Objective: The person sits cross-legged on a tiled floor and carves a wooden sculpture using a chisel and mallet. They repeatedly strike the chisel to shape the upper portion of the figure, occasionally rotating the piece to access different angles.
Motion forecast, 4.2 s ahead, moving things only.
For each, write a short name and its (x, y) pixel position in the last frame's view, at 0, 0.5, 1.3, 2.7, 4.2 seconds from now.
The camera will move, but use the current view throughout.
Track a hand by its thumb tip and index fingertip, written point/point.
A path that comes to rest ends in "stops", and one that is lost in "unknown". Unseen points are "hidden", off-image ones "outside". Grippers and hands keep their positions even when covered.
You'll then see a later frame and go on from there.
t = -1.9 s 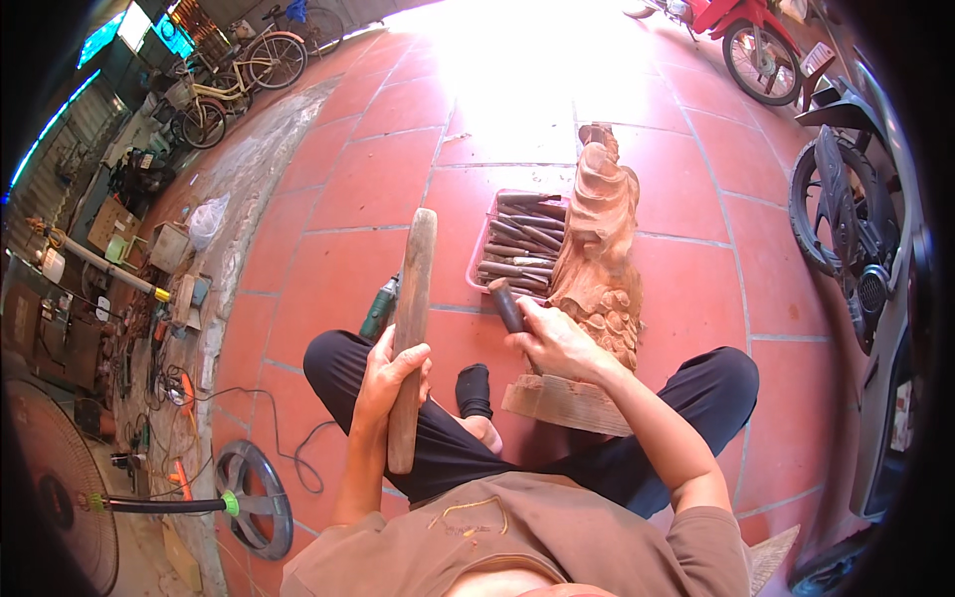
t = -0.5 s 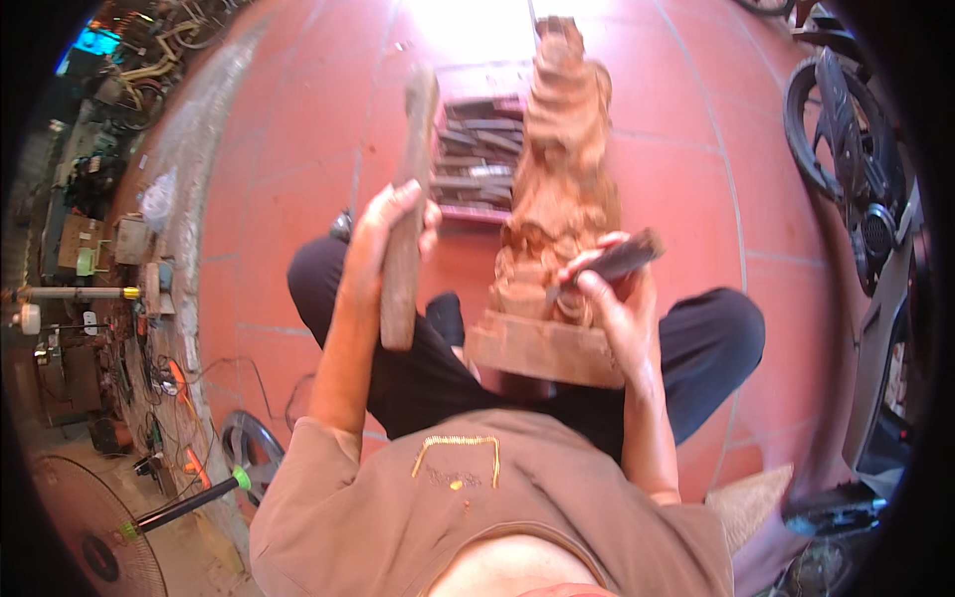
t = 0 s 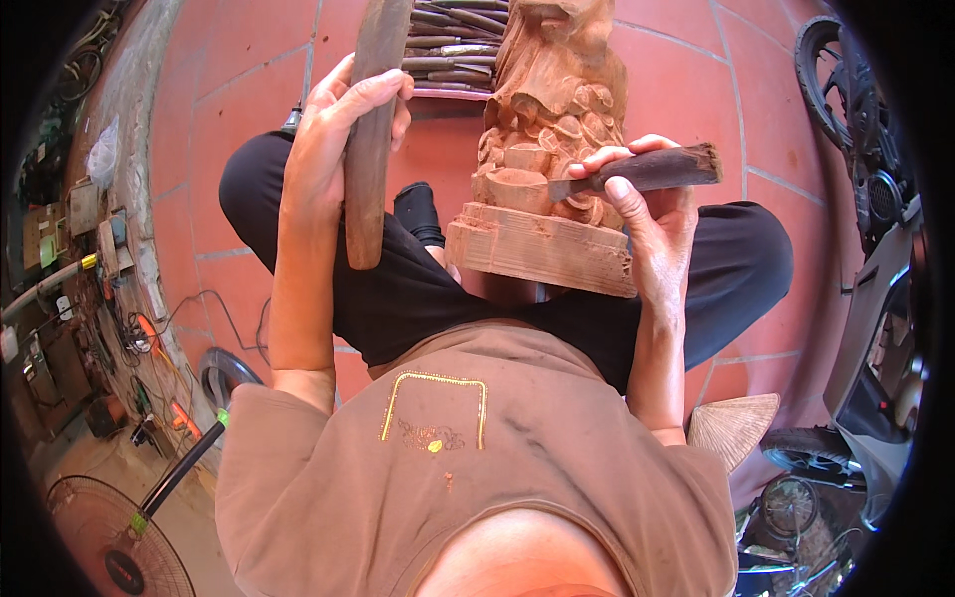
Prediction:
long wooden mallet: (373, 112) (365, 133) (361, 142) (361, 148) (353, 166)
dark-handled chisel: (639, 172) (568, 203) (553, 213) (558, 203) (528, 184)
left hand: (394, 73)/(402, 70) (387, 78)/(399, 72) (389, 84)/(398, 74) (387, 92)/(388, 75) (381, 95)/(382, 81)
right hand: (607, 177)/(625, 143) (532, 222)/(544, 188) (507, 230)/(528, 196) (517, 217)/(532, 187) (490, 204)/(502, 174)

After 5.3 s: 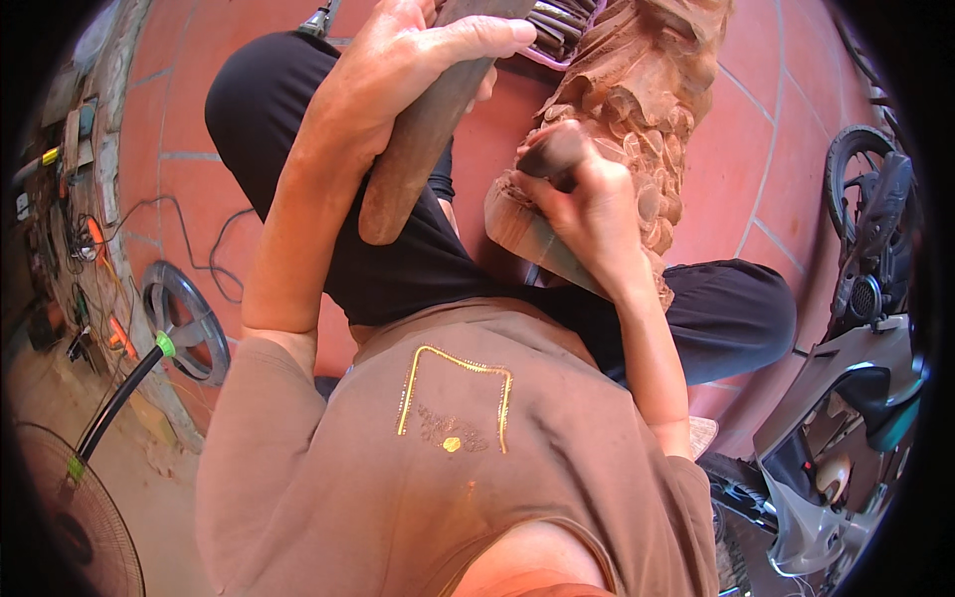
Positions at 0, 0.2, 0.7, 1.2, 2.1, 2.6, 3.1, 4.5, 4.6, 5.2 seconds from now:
long wooden mallet: (433, 99) (430, 98) (429, 99) (420, 113) (432, 66) (462, 25) (455, 16) (490, 27) (491, 6) (494, 5)
dark-handled chisel: (549, 158) (558, 152) (556, 159) (552, 165) (537, 174) (546, 163) (779, 202) (709, 108) (704, 97) (708, 106)
left hand: (532, 25)/(516, 5) (524, 30)/(512, 10) (525, 26)/(512, 9) (535, 9)/outside (522, 17)/(506, 5) (507, 24)/(496, 2) (495, 27)/(480, 12) (530, 28)/(508, 14) (528, 10)/outside (515, 15)/outside
right hand: (523, 178)/(532, 152) (530, 172)/(542, 150) (521, 180)/(536, 154) (518, 184)/(525, 156) (512, 191)/(517, 163) (511, 178)/(543, 154) (756, 182)/(776, 168) (688, 92)/(700, 82) (682, 88)/(688, 81) (682, 93)/(686, 85)

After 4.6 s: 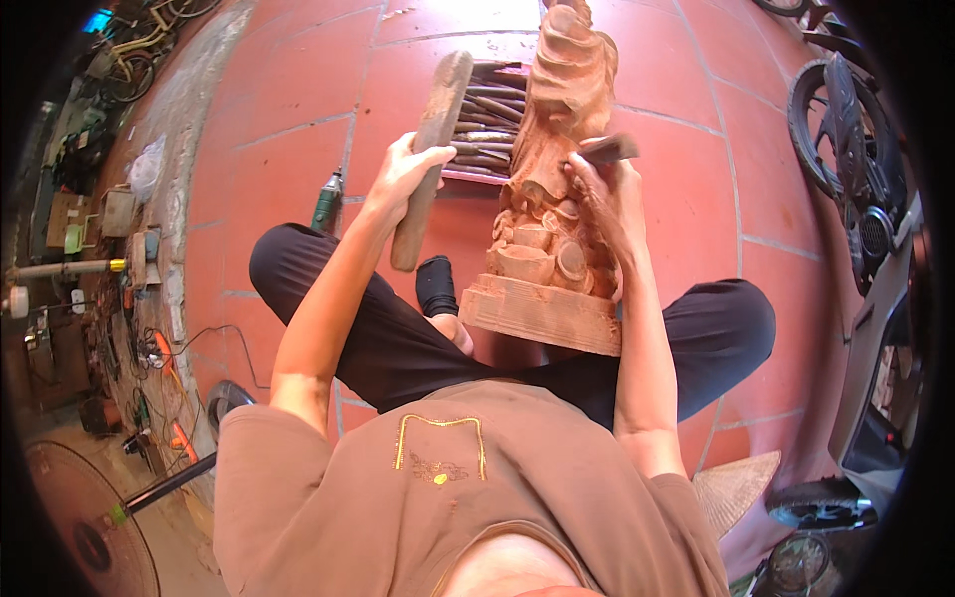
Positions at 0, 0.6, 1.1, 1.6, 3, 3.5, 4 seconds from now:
long wooden mallet: (430, 157) (457, 147) stops
dark-handled chisel: (600, 154) (611, 159) (579, 158) (502, 113) (520, 145) stops
left hand: (452, 152)/(441, 146) (473, 150)/(449, 134) (546, 148)/(550, 113) (530, 126)/(526, 128) (542, 150)/(545, 135) stops
right hand: (577, 157)/(585, 148) (582, 161)/(589, 152) (560, 175)/(567, 162) (593, 146)/(615, 121) (570, 155)/(604, 121) stops

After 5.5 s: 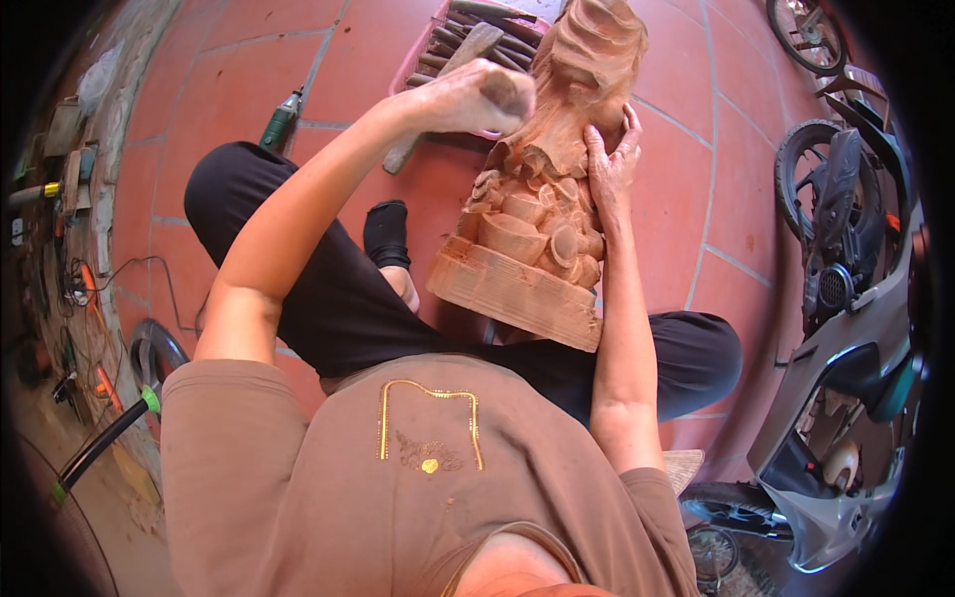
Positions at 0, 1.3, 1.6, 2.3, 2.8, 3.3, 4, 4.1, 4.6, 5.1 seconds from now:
dark-handled chisel: (504, 94) (514, 79) (483, 100) (477, 90) (487, 78) (502, 72) (495, 84) (493, 90) (495, 74) (495, 67)
left hand: (514, 125)/(522, 117) (540, 103)/(544, 96) (509, 126)/(512, 118) (505, 115)/(504, 114) (519, 98)/(521, 98) (532, 97)/(531, 95) (520, 107)/(520, 103) (520, 112)/(519, 109) (524, 104)/(521, 103) (531, 90)/(528, 89)

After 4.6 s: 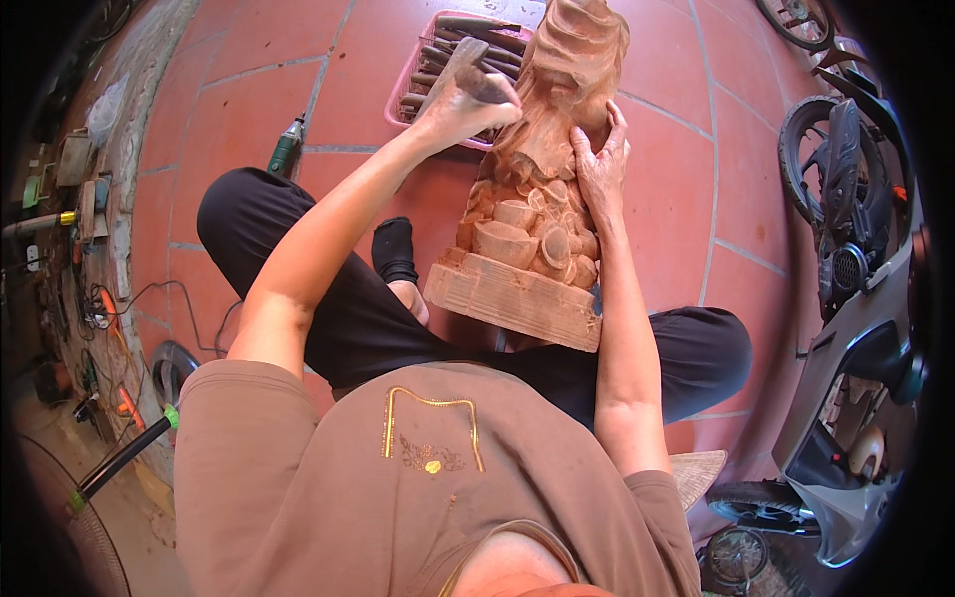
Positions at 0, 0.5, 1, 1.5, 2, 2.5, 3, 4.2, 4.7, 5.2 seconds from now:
dark-handled chisel: (482, 88) (479, 81) (468, 88) (468, 72) (461, 87) (464, 92) (491, 70) (522, 49) (522, 53) (512, 114)
left hand: (513, 115)/(510, 113) (517, 100)/(514, 99) (503, 118)/(502, 116) (505, 100)/(507, 101) (497, 97)/(499, 102) (497, 101)/(496, 106) (521, 81)/(520, 88) (550, 66)/(542, 72) (552, 79)/(546, 80) (542, 114)/(540, 105)

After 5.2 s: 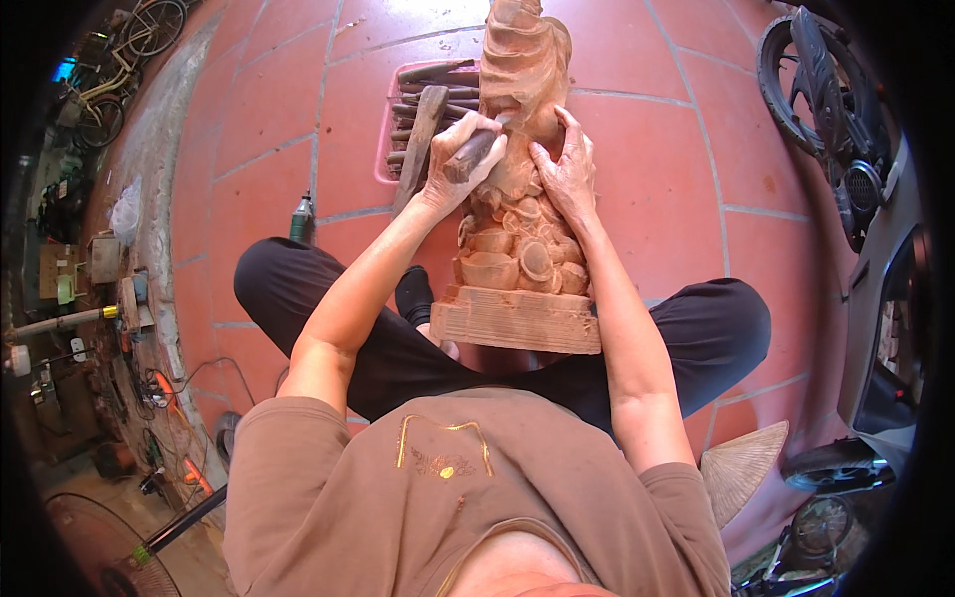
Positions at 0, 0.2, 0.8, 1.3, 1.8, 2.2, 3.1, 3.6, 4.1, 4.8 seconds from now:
dark-handled chisel: (475, 149) (462, 149) (481, 163) (477, 159) (482, 160) (479, 154) (464, 156) (450, 132) (444, 121) (450, 132)

